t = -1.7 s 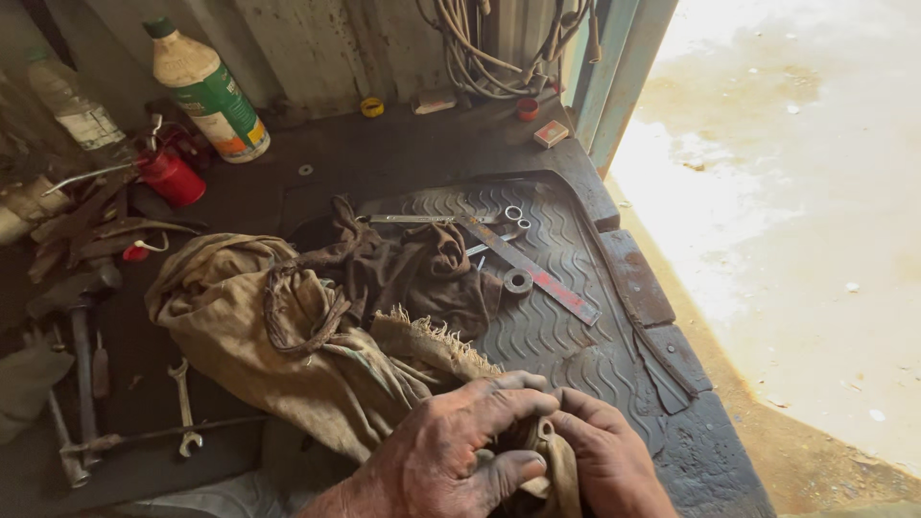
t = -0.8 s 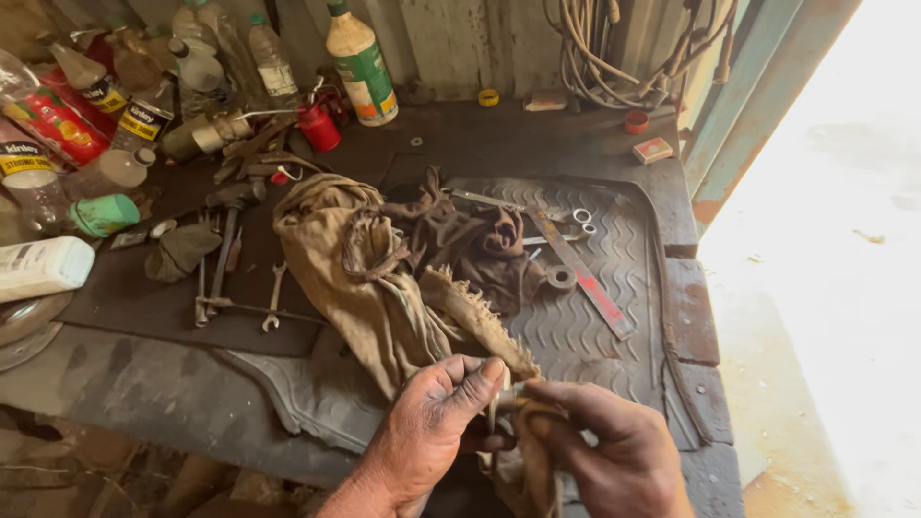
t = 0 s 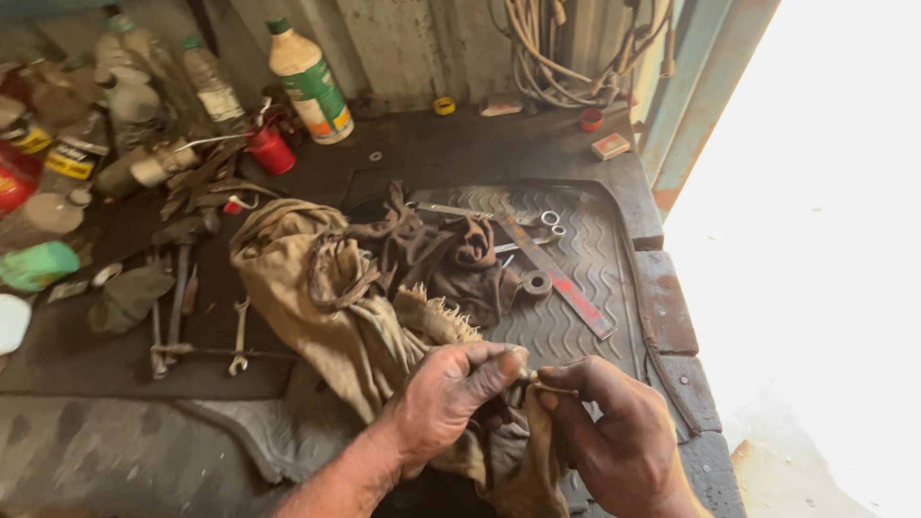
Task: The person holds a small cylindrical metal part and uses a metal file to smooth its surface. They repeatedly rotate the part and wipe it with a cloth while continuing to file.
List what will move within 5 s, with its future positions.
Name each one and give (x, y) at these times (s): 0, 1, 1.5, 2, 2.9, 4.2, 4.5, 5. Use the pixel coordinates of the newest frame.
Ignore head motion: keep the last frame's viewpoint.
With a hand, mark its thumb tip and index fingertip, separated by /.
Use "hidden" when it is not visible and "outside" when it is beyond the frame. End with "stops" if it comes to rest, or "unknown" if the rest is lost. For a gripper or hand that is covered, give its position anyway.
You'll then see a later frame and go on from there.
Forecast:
small cylindrical metal part with flange: (524, 380) (546, 360) (553, 389) (549, 356) (405, 276) (561, 372) (557, 364) (544, 359)
frayed beige cloth: (367, 342) (361, 338) (358, 344) (357, 346) (384, 365) (338, 320) stops
flat metal file blade with red paint: (553, 275) (553, 275) (553, 275) (553, 275) (553, 275) (598, 298) (784, 326) (741, 317)
left hand: (509, 358)/(531, 368) (537, 335)/(558, 364) (560, 416)/(578, 357) (548, 364)/(562, 349) (411, 304)/(407, 254) (586, 407)/(557, 357) (579, 385)/(555, 355) (568, 374)/(546, 351)
right hand: (558, 393)/(554, 380) (574, 377)/(580, 365) (597, 374)/(587, 374) (589, 379)/(599, 369) (528, 405)/(530, 375) (637, 350)/(640, 350) (680, 383)/(678, 372) (600, 360)/(603, 344)

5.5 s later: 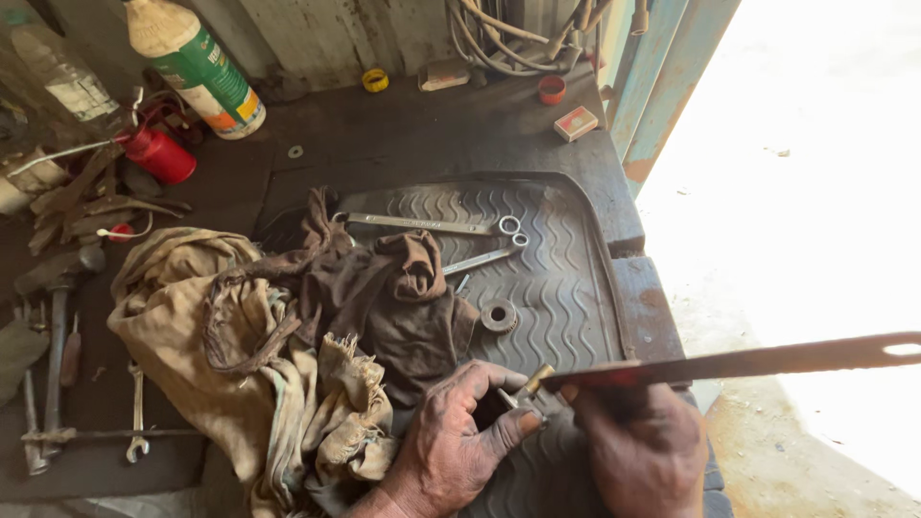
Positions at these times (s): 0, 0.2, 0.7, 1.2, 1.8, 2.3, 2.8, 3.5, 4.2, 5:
small cylindrical metal part with flange: (518, 396) (517, 397) (516, 398) (517, 396) (524, 372) (518, 369) (511, 371) (513, 376) (520, 374) (522, 384)
flat metal file blade with red paint: (741, 363) (732, 370) (722, 357) (694, 328) (760, 327) (756, 333) (733, 339) (693, 333) (681, 282) (640, 261)
left hand: (540, 417)/(518, 384) (541, 418)/(520, 384) (543, 419)/(520, 385) (544, 419)/(522, 386) (514, 357)/(518, 357) (527, 368)/(512, 366) (512, 355)/(499, 356) (513, 356)/(502, 360) (521, 361)/(511, 363) (524, 363)/(512, 366)
right hand: (569, 396)/(573, 378) (574, 392)/(578, 371) (567, 387)/(570, 367) (568, 380)/(563, 366) (600, 377)/(604, 356) (599, 363)/(598, 341) (577, 359)/(585, 350) (557, 367)/(565, 355) (570, 350)/(568, 347) (561, 344)/(553, 343)

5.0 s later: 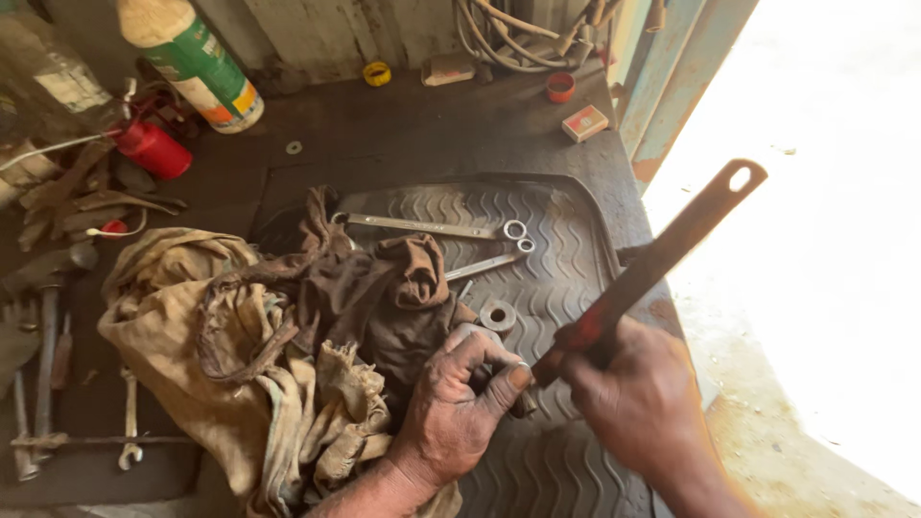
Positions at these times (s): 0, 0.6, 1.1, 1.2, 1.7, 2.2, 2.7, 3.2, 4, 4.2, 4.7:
small cylindrical metal part with flange: (525, 393) (521, 385) (516, 372) (518, 376) (538, 406) (534, 409) (531, 404) (537, 398) (541, 384) stops
flat metal file blade with red paint: (649, 270) (692, 310) (749, 360) (754, 362) (774, 387) (757, 401) (732, 388) (810, 384) (760, 364) (753, 371) (759, 375)
left hand: (527, 372)/(514, 374) (523, 361)/(510, 362) (542, 402)/(509, 345) (539, 412)/(513, 349) (554, 447)/(525, 369) (549, 449)/(524, 370) (554, 449)/(527, 371) (548, 419)/(533, 361) (547, 431)/(536, 355) (553, 431)/(541, 353) (554, 438)/(544, 358)
right hand: (565, 352)/(557, 350) (570, 367)/(568, 360) (605, 378)/(612, 358) (605, 381)/(612, 362) (612, 400)/(623, 382) (591, 409)/(601, 389) (584, 409)/(589, 390) (628, 394)/(640, 369) (616, 377)/(618, 362) (608, 386)/(606, 369) (604, 389)/(605, 370)

